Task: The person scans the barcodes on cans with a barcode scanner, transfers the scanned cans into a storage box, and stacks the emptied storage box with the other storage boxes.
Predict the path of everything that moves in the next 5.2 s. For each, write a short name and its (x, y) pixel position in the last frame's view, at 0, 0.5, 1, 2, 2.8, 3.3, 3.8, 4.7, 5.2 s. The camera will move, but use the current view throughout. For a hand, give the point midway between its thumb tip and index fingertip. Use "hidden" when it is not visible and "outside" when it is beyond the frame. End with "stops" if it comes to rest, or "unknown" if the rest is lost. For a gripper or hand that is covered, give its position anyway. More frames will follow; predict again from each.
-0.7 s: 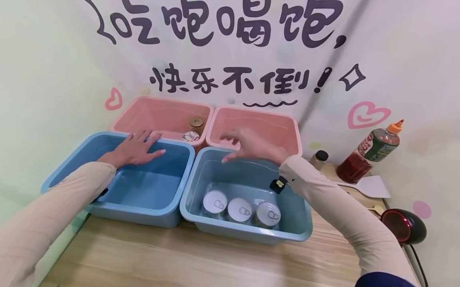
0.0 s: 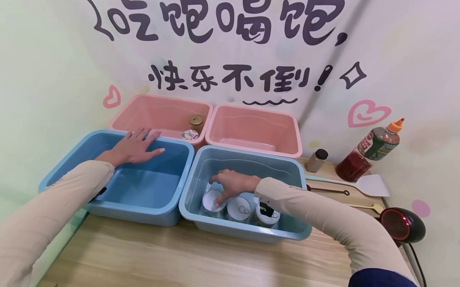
green-label can with white pull-tab lid: (213, 203) (212, 201) (211, 200) (216, 184) (261, 169) (306, 178) (348, 198) (375, 217) (373, 216)
right hand: (210, 193) (203, 201) (204, 202) (210, 184) (257, 169) (304, 178) (346, 199) (373, 217) (372, 216)

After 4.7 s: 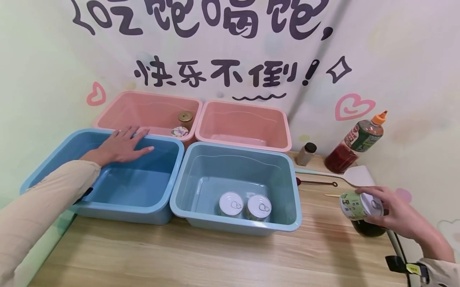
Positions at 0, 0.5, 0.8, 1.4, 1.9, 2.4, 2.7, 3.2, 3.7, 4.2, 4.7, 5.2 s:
green-label can with white pull-tab lid: (361, 206) (359, 205) (358, 198) (340, 173) (313, 147) (282, 130) (269, 130) (261, 135) (259, 139) (259, 141) stops
right hand: (359, 207) (358, 205) (358, 198) (339, 174) (311, 147) (281, 130) (268, 130) (260, 136) (258, 140) (256, 141) stops

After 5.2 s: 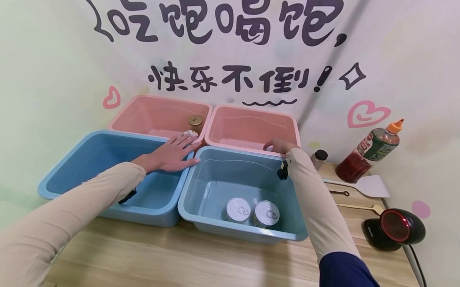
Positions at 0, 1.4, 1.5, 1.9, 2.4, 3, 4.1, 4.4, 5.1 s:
yellow-label can with white pull-tab lid: (238, 211) (238, 211) (238, 211) (238, 211) (238, 211) (236, 210) (235, 209) (236, 209) (237, 198)
right hand: (265, 150) (252, 146) (248, 153) (237, 177) (227, 201) (226, 210) (227, 211) (228, 211) (231, 196)

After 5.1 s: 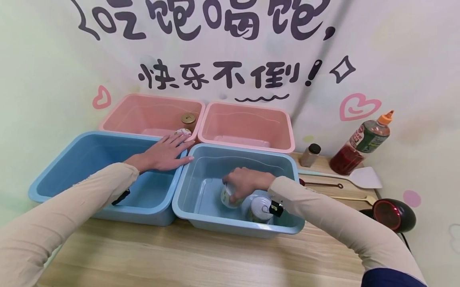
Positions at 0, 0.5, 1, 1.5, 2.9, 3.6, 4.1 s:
yellow-label can with white pull-tab lid: (231, 195) (242, 180) (275, 171) (320, 176) (370, 211) (364, 202) (328, 157)
right hand: (225, 193) (238, 180) (271, 170) (315, 176) (367, 212) (360, 200) (326, 158)

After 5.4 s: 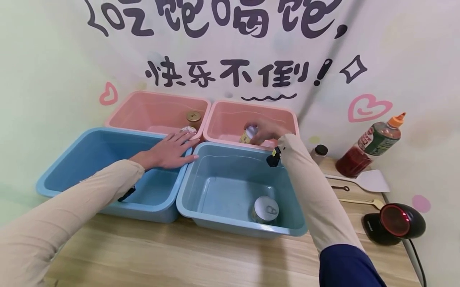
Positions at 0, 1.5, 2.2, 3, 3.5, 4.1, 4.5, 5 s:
right hand: (247, 137) (247, 143) (251, 146) (254, 138) (251, 158) (246, 188) (245, 200) (251, 206)

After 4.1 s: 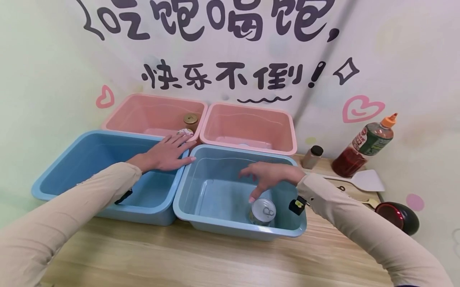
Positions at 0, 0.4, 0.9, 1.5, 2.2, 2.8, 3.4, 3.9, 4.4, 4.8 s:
orange-label can with white pull-tab lid: (262, 212) (262, 212) (264, 211) (264, 212) (263, 211) (259, 208) (256, 198) (261, 186) (290, 180) (321, 178)
right hand: (242, 189) (241, 201) (248, 207) (250, 214) (250, 211) (248, 207) (249, 196) (258, 188) (285, 183) (315, 182)

